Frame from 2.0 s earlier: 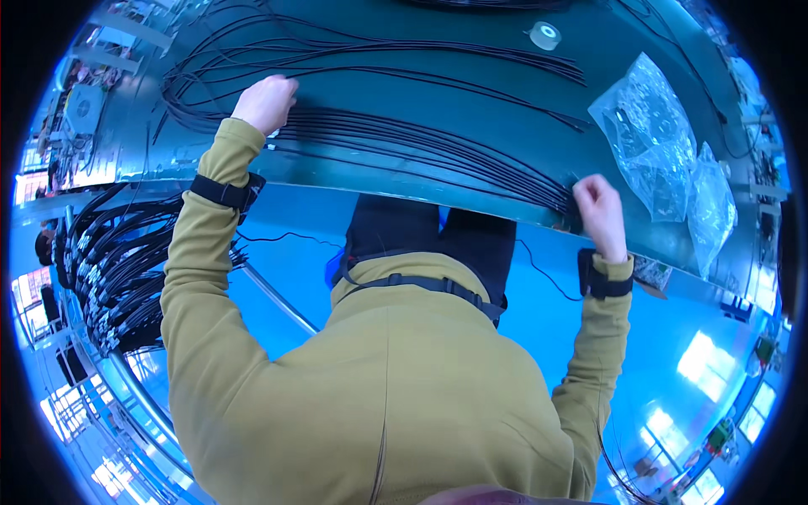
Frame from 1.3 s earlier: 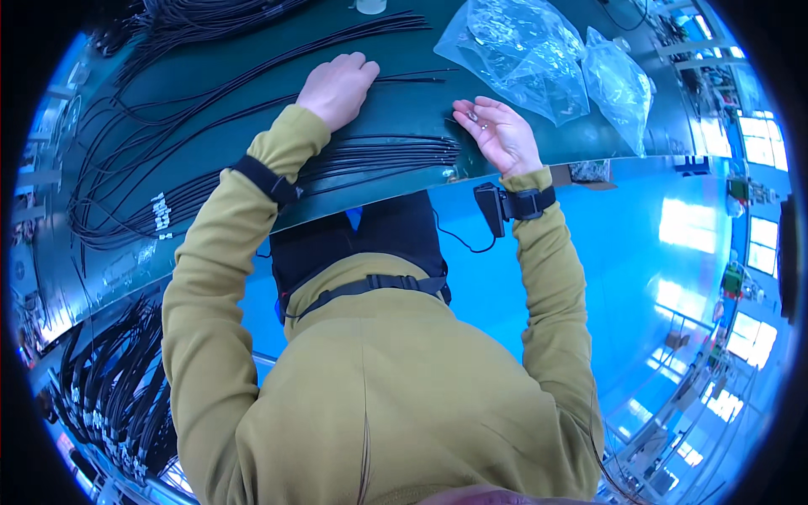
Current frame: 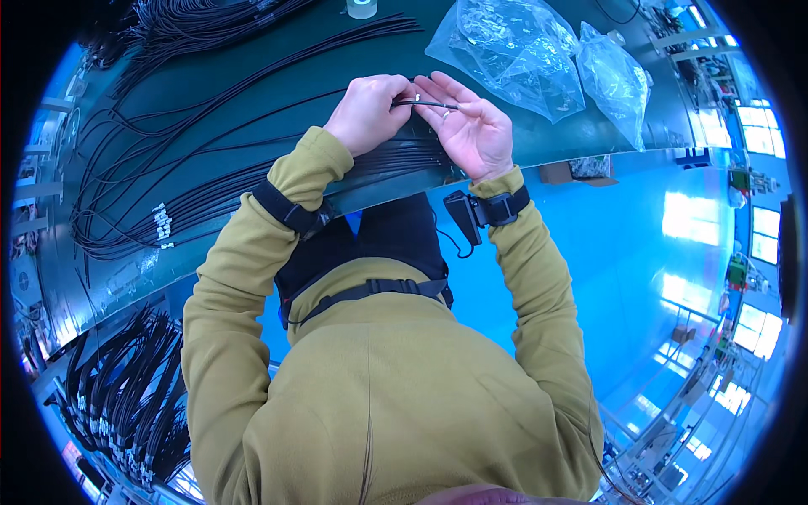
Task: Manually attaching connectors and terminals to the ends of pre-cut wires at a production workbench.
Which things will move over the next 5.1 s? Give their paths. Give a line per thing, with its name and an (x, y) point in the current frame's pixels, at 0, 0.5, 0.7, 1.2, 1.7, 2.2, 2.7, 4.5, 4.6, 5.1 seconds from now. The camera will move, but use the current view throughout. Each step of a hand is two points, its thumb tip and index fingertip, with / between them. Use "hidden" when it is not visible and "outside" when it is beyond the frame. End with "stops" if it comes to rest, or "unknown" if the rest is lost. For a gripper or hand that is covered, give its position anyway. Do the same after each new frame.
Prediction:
black cable: (240, 145) (254, 169) (390, 86) (407, 101) (267, 148) (265, 149) (285, 127) (252, 155) (257, 153) (233, 145)
handful of small metal connectors: (444, 115) hidden hidden hidden hidden hidden hidden (466, 142) (463, 144) (473, 138)
left hand: (411, 102)/(408, 94) (392, 96)/(387, 93) (393, 92)/(397, 89) (399, 106)/(404, 101) (411, 115)/(410, 111) (417, 122)/(424, 112) (435, 107)/(427, 109) (418, 118)/(426, 106) (423, 119)/(426, 107) (223, 148)/(223, 147)
right hand: (464, 97)/(434, 73) (401, 104)/(398, 103) (413, 101)/(410, 99) (440, 95)/(433, 95) (449, 104)/(441, 101) (479, 73)/(474, 76) (504, 10)/(506, 3) (442, 108)/(428, 113) (444, 105)/(438, 114) (455, 111)/(455, 118)

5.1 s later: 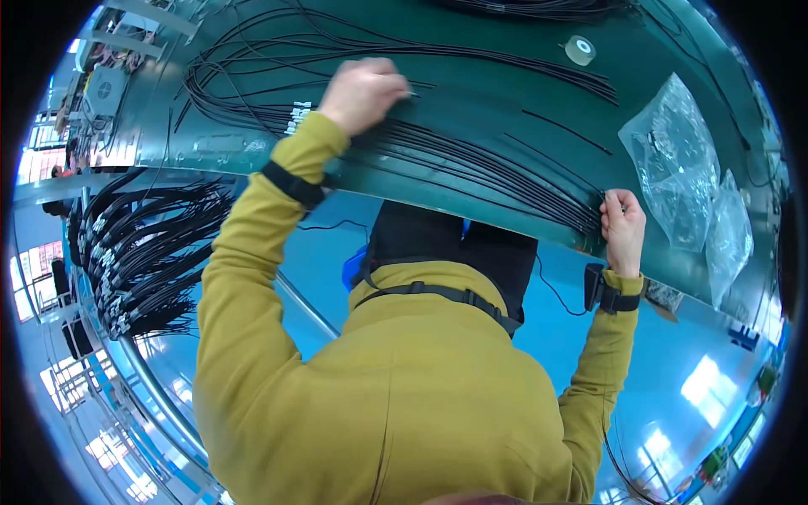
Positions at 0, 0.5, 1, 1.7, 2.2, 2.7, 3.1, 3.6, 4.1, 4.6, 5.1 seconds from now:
black cable: (410, 96) (365, 107) (460, 139) hidden hidden hidden hidden hidden hidden hidden hidden
black cable: (423, 85) (423, 85) (423, 85) (432, 111) (449, 100) (443, 112) (444, 111) (445, 110) (464, 125) (466, 124) (445, 121)
handful of small metal connectors: (613, 223) (621, 222) (628, 221) (615, 213) (615, 214) (614, 215) (607, 217) (605, 215) (601, 211) (597, 207) hidden
left hand: (401, 93)/(401, 91) (311, 95)/(311, 92) (404, 98)/(407, 82) (585, 165)/(587, 164) (580, 171)/(584, 171) (593, 175)/(597, 168) (587, 183)/(590, 179) (588, 186)/(591, 181) (592, 193)/(600, 179) (592, 183)/(598, 177) (593, 183)/(594, 179)
right hand: (609, 191)/(604, 197) (606, 200)/(606, 207) (629, 201)/(615, 196) (626, 185)/(613, 175) (608, 186)/(604, 187) (625, 182)/(613, 180) (615, 189)/(605, 182) (611, 188)/(601, 181) (591, 177)/(580, 175) (611, 178)/(598, 183) (601, 179)/(591, 187)

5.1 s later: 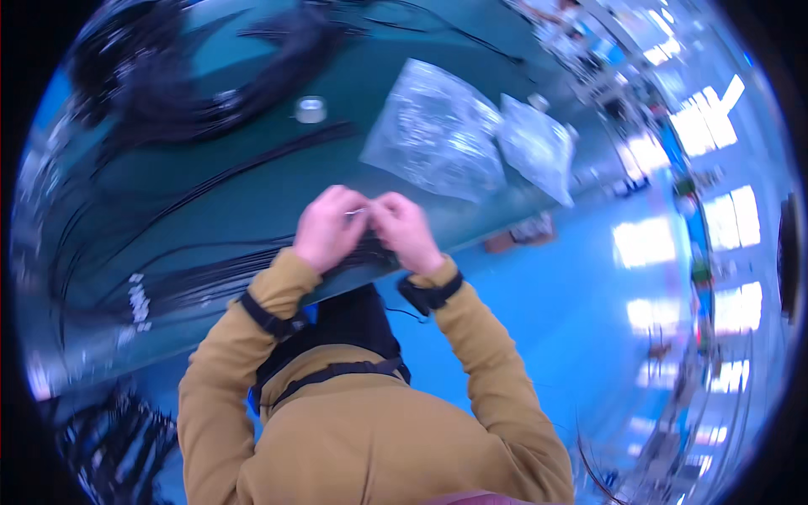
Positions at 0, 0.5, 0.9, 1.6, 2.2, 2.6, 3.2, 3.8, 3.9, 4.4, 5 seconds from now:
black cable: (234, 244) (247, 229) (187, 244) (217, 253) hidden hidden hidden hidden hidden hidden hidden
black cable: hidden hidden hidden (205, 183) (209, 224) (224, 222) (231, 245) (230, 249) stops
handful of small metal connectors: hidden hidden hidden hidden hidden (424, 226) (393, 217) (377, 221) (374, 222) (394, 229) (395, 229)
left hand: (364, 213)/(363, 209) (291, 219)/(290, 212) (145, 261)/(145, 258) (180, 201)/(180, 190) (170, 254)/(168, 244) (314, 173)/(310, 167) (344, 208)/(340, 205) (351, 210)/(348, 205) (350, 206)/(348, 201) (345, 214)/(341, 211) (345, 215)/(341, 212)
right hand: (373, 203)/(370, 214) (391, 186)/(392, 197) (391, 199)/(394, 208) (406, 205)/(409, 212) (404, 201)/(406, 212) (411, 193)/(408, 202) (389, 190)/(380, 193) (357, 197)/(352, 204) (367, 192)/(360, 201) (381, 199)/(373, 199) (379, 200)/(378, 202)

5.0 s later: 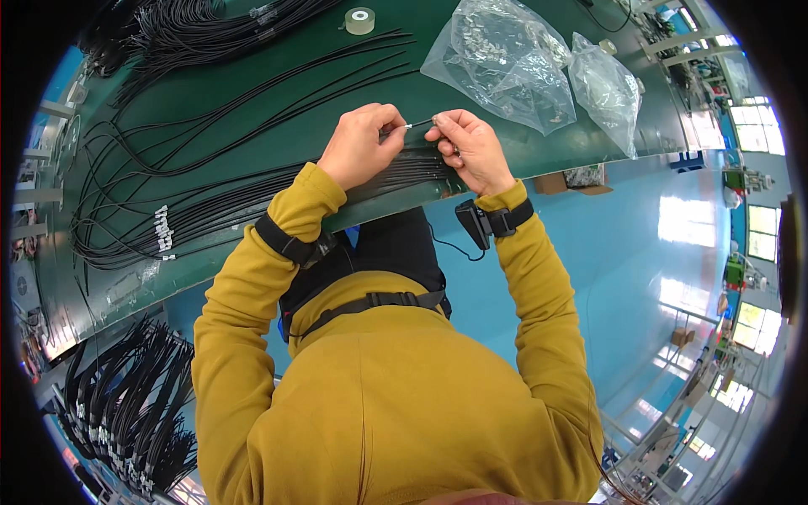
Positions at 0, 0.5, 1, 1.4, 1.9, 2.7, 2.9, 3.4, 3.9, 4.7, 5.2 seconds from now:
black cable: (271, 169) (272, 169) (271, 165) (279, 163) (275, 164) (270, 162) (268, 164) (264, 168) (294, 135) (224, 180) (224, 180)
handful of small metal connectors: (456, 151) (453, 127) hidden hidden hidden hidden hidden hidden hidden hidden (483, 147)
left hand: (401, 131)/(396, 128) (400, 130)/(397, 128) (401, 139)/(396, 136) (397, 140)/(395, 138) (394, 140)/(391, 136) (395, 146)/(395, 140) (395, 133)/(397, 127) (404, 135)/(407, 120) (281, 141)/(278, 137) (167, 203)/(168, 189) (261, 124)/(268, 109)
right hand: (440, 118)/(437, 121) (430, 127)/(436, 127) (437, 131)/(441, 126) (435, 140)/(442, 133) (430, 137)/(438, 130) (428, 132)/(432, 128) (423, 133)/(426, 129) (418, 125)/(421, 132) (456, 118)/(460, 125) (464, 146)/(466, 151) (467, 127)/(460, 121)

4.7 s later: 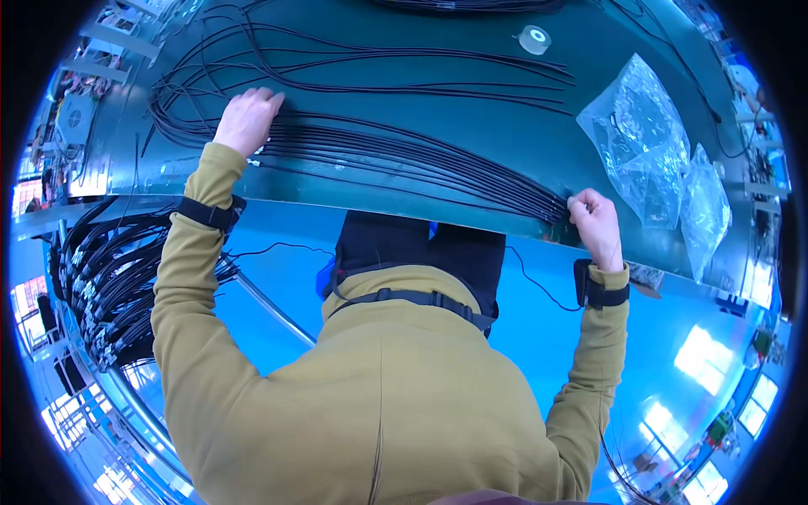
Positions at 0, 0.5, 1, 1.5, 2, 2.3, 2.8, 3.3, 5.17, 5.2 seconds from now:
black cable: (379, 91) (379, 91) (399, 79) (382, 105) (391, 108) (389, 111) (395, 110) (391, 120) stops
handful of small metal connectors: hidden (593, 212) (584, 193) (586, 177) hidden hidden hidden hidden hidden hidden
small metal sleeve: hidden (575, 196) (566, 170) (569, 157) (569, 155) (567, 153) (556, 161) (558, 152) (547, 155) (547, 155)
left hand: (273, 110)/(280, 97) (406, 84)/(419, 75) (496, 90)/(504, 78) (507, 126)/(511, 116) (533, 138)/(533, 133) (538, 146)/(538, 142) (536, 153)/(539, 152) (542, 148)/(542, 142) (545, 158)/(545, 152) (545, 158)/(545, 152)
right hand: (575, 202)/(574, 206) (589, 187)/(585, 178) (580, 168)/(576, 154) (581, 150)/(576, 142) (585, 150)/(581, 142) (572, 157)/(574, 153) (561, 165)/(564, 162) (565, 151)/(561, 156) (558, 165)/(565, 159) (558, 164)/(566, 159)

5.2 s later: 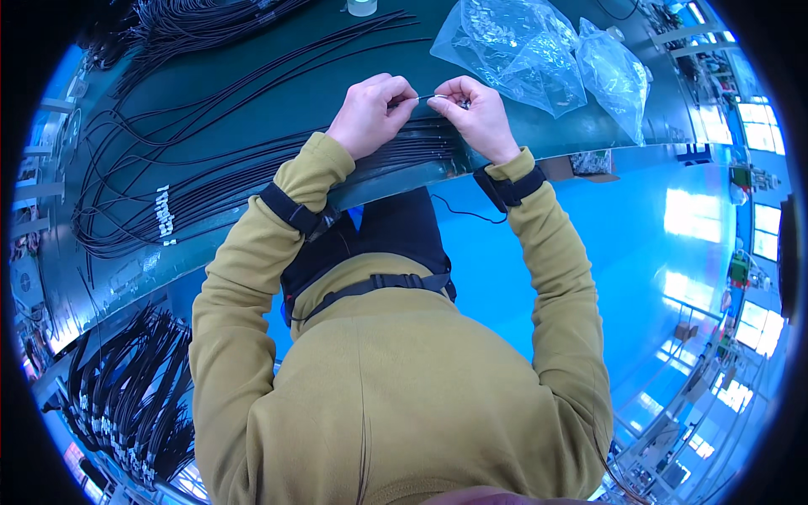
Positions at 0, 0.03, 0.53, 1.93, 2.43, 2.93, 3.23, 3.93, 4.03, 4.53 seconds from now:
black cable: (265, 143) (265, 143) (265, 142) (205, 173) hidden hidden hidden hidden hidden hidden
black cable: (328, 62) (328, 62) (328, 62) (328, 62) (328, 62) (271, 109) (252, 148) (254, 153) stops
handful of small metal connectors: hidden hidden hidden hidden (481, 113) (473, 110) (462, 112) (463, 115) (458, 116) (427, 119)
left hand: (413, 102)/(410, 97) (412, 103)/(410, 97) (418, 103)/(418, 89) (164, 191)/(165, 189) (308, 75)/(304, 69) (381, 65)/(379, 60) (370, 99)/(367, 96) (370, 105)/(366, 100) (370, 105)/(367, 101) (401, 97)/(399, 87)
right hand: (430, 102)/(437, 93) (430, 102)/(437, 93) (423, 99)/(418, 93) (451, 123)/(458, 121) (458, 89)/(450, 89) (457, 82)/(445, 78) (447, 80)/(434, 80) (447, 74)/(444, 82) (442, 73)/(440, 82) (422, 84)/(408, 88)

